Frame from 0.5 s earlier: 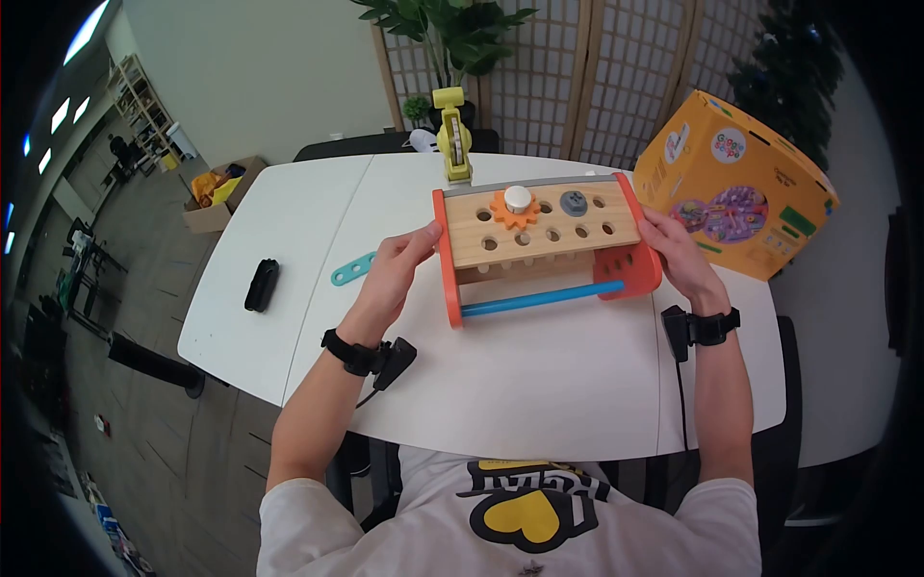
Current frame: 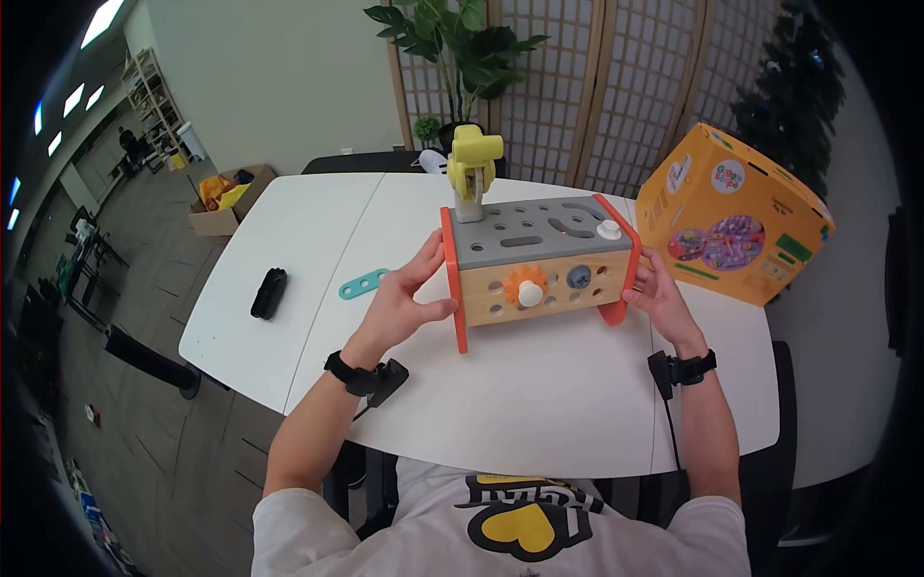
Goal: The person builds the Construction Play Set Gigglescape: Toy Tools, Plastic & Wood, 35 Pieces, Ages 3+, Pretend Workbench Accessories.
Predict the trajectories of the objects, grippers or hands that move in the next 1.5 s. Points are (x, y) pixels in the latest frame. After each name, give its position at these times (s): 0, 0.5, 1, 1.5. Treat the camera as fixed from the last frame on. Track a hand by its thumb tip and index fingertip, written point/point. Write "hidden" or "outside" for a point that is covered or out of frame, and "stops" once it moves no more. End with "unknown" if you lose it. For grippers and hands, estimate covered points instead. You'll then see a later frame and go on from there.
teal plastic strip with holes: (364, 283) (364, 283) (370, 280) (460, 250)
left hand: (452, 308)/(455, 242) (452, 319)/(456, 255) (361, 294)/(362, 274) (440, 267)/(451, 240)
right hand: (623, 291)/(626, 247) (628, 292)/(632, 238) (626, 272)/(620, 240) (622, 269)/(618, 236)

